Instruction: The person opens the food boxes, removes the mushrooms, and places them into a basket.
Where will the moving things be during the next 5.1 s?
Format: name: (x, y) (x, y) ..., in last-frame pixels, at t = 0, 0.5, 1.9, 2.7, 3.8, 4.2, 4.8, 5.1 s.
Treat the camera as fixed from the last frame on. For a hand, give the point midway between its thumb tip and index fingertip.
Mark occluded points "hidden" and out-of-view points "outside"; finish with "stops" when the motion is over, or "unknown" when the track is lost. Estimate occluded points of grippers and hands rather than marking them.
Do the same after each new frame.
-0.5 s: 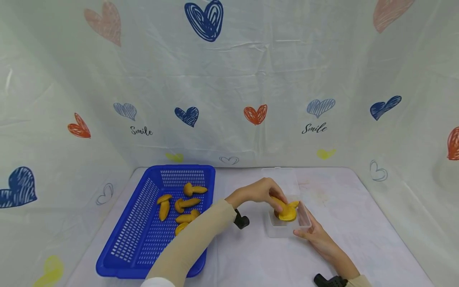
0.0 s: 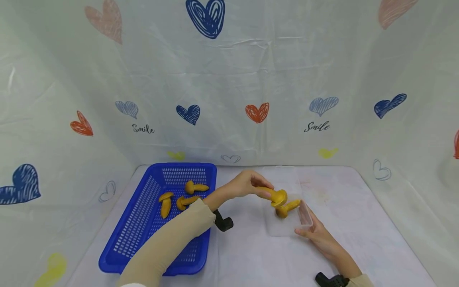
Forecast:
yellow mushroom: (275, 196) (235, 195) (180, 246) (174, 244) stops
left hand: (270, 194) (232, 192) (180, 242) (173, 234) (230, 184) (251, 179) (284, 196) (291, 203)

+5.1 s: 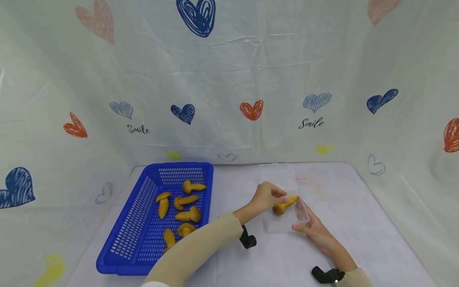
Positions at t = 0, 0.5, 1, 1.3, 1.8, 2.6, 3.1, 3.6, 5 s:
yellow mushroom: (284, 206) (286, 204) (289, 201) (291, 202) (291, 203) (293, 201) (272, 187) (242, 181) (167, 207)
left hand: (287, 199) (292, 202) (292, 203) (292, 205) (293, 205) (296, 195) (275, 182) (244, 173) (166, 202)

